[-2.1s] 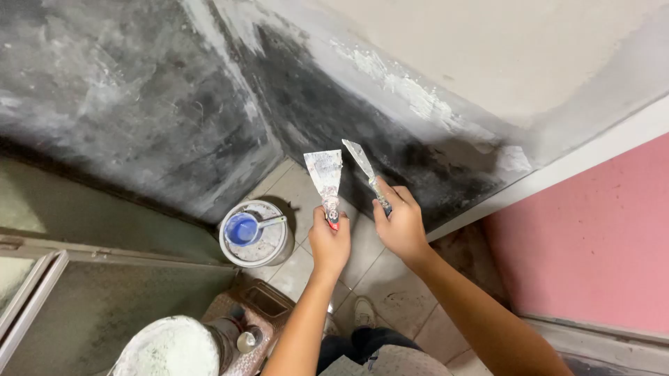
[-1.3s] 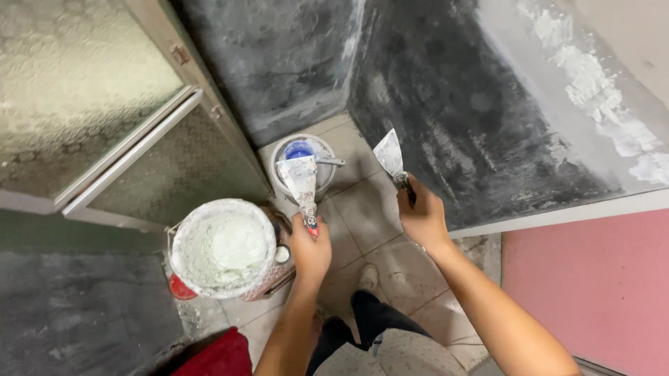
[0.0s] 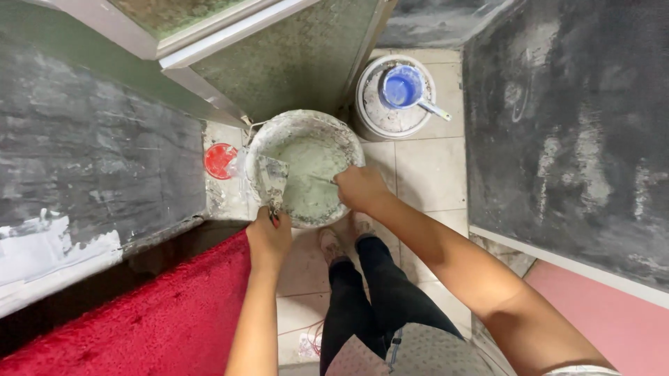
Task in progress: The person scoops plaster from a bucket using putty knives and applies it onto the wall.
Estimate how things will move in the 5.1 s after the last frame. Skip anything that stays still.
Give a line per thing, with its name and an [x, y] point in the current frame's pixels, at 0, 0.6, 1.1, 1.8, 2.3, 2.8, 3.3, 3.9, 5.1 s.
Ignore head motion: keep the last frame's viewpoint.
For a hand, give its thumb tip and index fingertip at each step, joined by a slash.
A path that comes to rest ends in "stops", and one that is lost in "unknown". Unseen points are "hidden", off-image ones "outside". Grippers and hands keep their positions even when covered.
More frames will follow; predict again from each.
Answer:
putty knife with red and black handle: [274, 190] [270, 192] [270, 191] [273, 193] [273, 193] [264, 185] [265, 186] [290, 201] [273, 206]
putty knife with yellow and black handle: [329, 182] [307, 193] [301, 192] [312, 175] [300, 185] [312, 175] [333, 167] [323, 185] [300, 188]
left hand: [280, 211]/[276, 220] [276, 209]/[271, 216] [275, 210]/[267, 211] [280, 212]/[266, 212] [279, 210]/[266, 212] [273, 207]/[262, 211] [275, 203]/[268, 210] [299, 218]/[297, 225] [287, 225]/[286, 228]
right hand: [344, 192]/[346, 191] [327, 197]/[325, 194] [322, 196]/[320, 194] [327, 185]/[329, 184] [316, 186]/[319, 187] [313, 178]/[311, 175] [343, 170]/[344, 174] [351, 200]/[335, 191] [326, 208]/[317, 192]

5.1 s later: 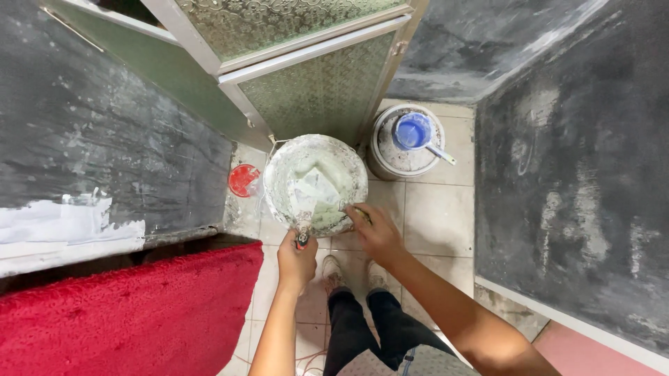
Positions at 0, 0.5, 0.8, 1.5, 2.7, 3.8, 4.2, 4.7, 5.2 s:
putty knife with red and black handle: [303, 217] [303, 218] [308, 219] [314, 225] [318, 224] [308, 215] [316, 227] [326, 234] [313, 204]
putty knife with yellow and black handle: [334, 202] [341, 212] [365, 202] [352, 217] [365, 205] [366, 225] [352, 229] [363, 209] [354, 200]
left hand: [314, 237]/[313, 239] [315, 239]/[313, 243] [318, 241]/[315, 243] [323, 245]/[320, 246] [327, 248]/[322, 249] [316, 241]/[312, 240] [326, 250]/[318, 251] [327, 258]/[322, 249] [321, 229]/[315, 222]
right hand: [355, 224]/[350, 207] [373, 236]/[358, 220] [386, 231]/[379, 215] [383, 244]/[367, 228] [377, 222]/[379, 204] [382, 257]/[387, 238] [371, 254]/[367, 242] [383, 227]/[375, 212] [365, 220]/[355, 212]

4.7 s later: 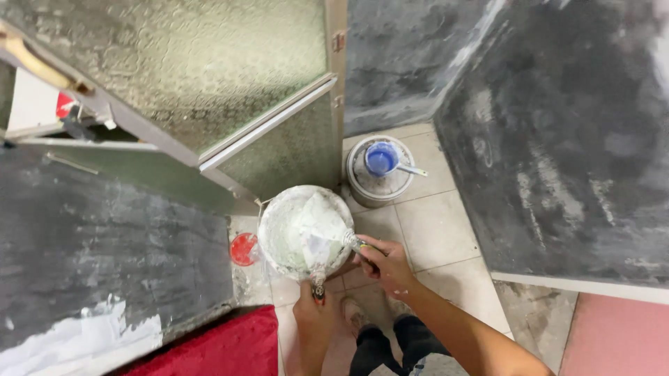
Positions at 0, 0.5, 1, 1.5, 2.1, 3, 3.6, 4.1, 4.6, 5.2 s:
putty knife with red and black handle: [317, 266] [296, 242] [347, 209] [437, 187] [580, 121] [568, 119] [555, 127] [561, 126] stops
putty knife with yellow and black handle: [343, 234] [333, 227] [383, 200] [478, 176] [660, 125] [661, 84] [660, 94] [665, 96] [661, 95] outside
left hand: [324, 289]/[317, 282] [310, 263]/[302, 259] [365, 233]/[359, 234] [452, 209]/[444, 208] [583, 151]/[575, 151] [565, 144]/[555, 144] [548, 152]/[542, 149] [553, 150]/[549, 149] [544, 153]/[538, 149] [550, 149]/[542, 147]
right hand: [366, 245]/[356, 233] [348, 243]/[337, 238] [400, 220]/[390, 215] [496, 199]/[483, 191] [667, 151]/[652, 146] [654, 126]/[661, 106] [653, 131]/[665, 116] [658, 126]/[668, 118] [658, 125]/[662, 118] [668, 128]/outside

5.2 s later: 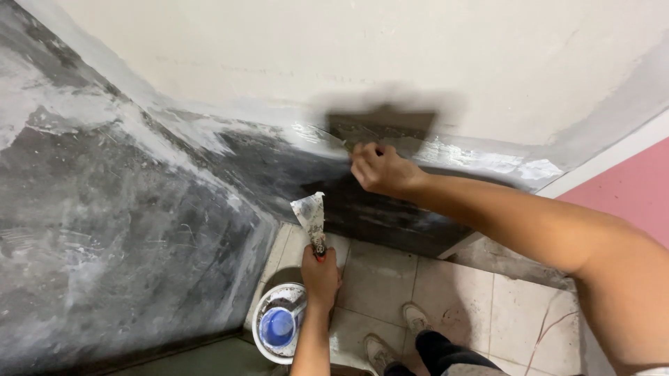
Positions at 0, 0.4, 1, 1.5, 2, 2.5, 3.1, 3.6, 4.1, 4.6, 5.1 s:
putty knife with red and black handle: [314, 225] [320, 222] [327, 217] [326, 217] [318, 222] [325, 228] [334, 237] [337, 225] [340, 221] [344, 220] [336, 230]
putty knife with yellow and black handle: [343, 144] [343, 146] [355, 151] [355, 149] [376, 175] [356, 213] [356, 223] [384, 218] [392, 242] [379, 231] [355, 198]
left hand: [332, 249]/[327, 253] [338, 246]/[334, 250] [345, 241]/[342, 244] [344, 241]/[342, 245] [335, 249]/[329, 257] [340, 252]/[333, 250] [350, 257]/[347, 258] [357, 254]/[351, 253] [362, 248]/[355, 247] [365, 248]/[355, 240] [354, 253]/[346, 250]
right hand: [365, 155]/[359, 147] [364, 161]/[362, 155] [372, 173]/[372, 161] [376, 166]/[376, 159] [396, 204]/[392, 183] [381, 245]/[371, 219] [395, 247]/[370, 228] [419, 248]/[401, 227] [420, 263]/[407, 255] [399, 252]/[388, 243] [379, 217]/[369, 207]

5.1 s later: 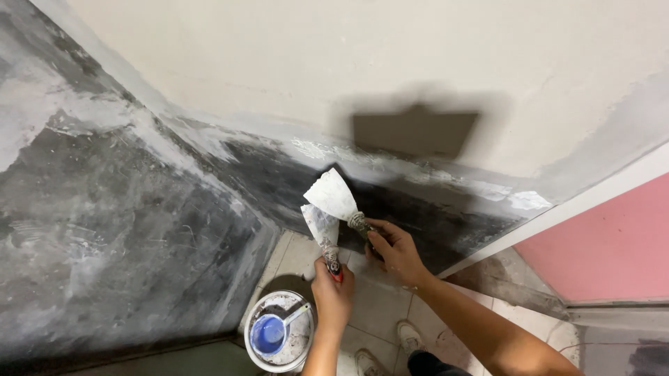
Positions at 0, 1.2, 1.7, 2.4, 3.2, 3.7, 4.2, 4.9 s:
putty knife with red and black handle: [327, 241] [334, 261] [333, 263] [338, 266] [336, 259] [337, 258] [327, 235] [318, 219]
putty knife with yellow and black handle: [348, 212] [313, 154] [315, 151] [321, 156] [331, 158] [341, 165] [344, 159] [349, 162]
left hand: [344, 266]/[336, 262] [349, 286]/[342, 279] [350, 289]/[345, 285] [353, 293]/[346, 291] [352, 287]/[344, 286] [354, 287]/[348, 290] [343, 259]/[336, 258] [338, 242]/[332, 243]
right hand: [370, 232]/[362, 222] [345, 173]/[326, 159] [345, 166]/[325, 154] [354, 170]/[329, 160] [358, 172]/[339, 160] [370, 186]/[349, 172] [367, 175]/[347, 163] [370, 174]/[349, 167]

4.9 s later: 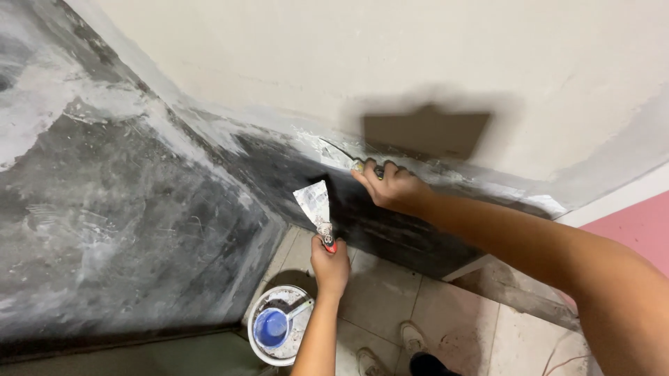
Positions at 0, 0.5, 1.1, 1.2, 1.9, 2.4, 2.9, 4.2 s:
putty knife with red and black handle: [320, 216] [317, 222] [329, 245] [311, 246] [322, 246] [326, 248] [329, 243] [329, 242]
putty knife with yellow and black handle: [352, 160] [350, 163] [364, 222] [381, 231] [378, 250] [362, 221] [373, 227] [357, 246]
left hand: [338, 239]/[333, 240] [338, 247]/[332, 248] [347, 270]/[341, 265] [334, 275]/[329, 268] [342, 280]/[336, 267] [347, 279]/[340, 271] [350, 275]/[344, 270] [351, 267]/[340, 263]
right hand: [372, 173]/[352, 165] [367, 175]/[352, 165] [396, 248]/[371, 226] [415, 255]/[386, 233] [405, 261]/[387, 255] [392, 248]/[375, 225] [402, 256]/[383, 233] [377, 263]/[361, 255]

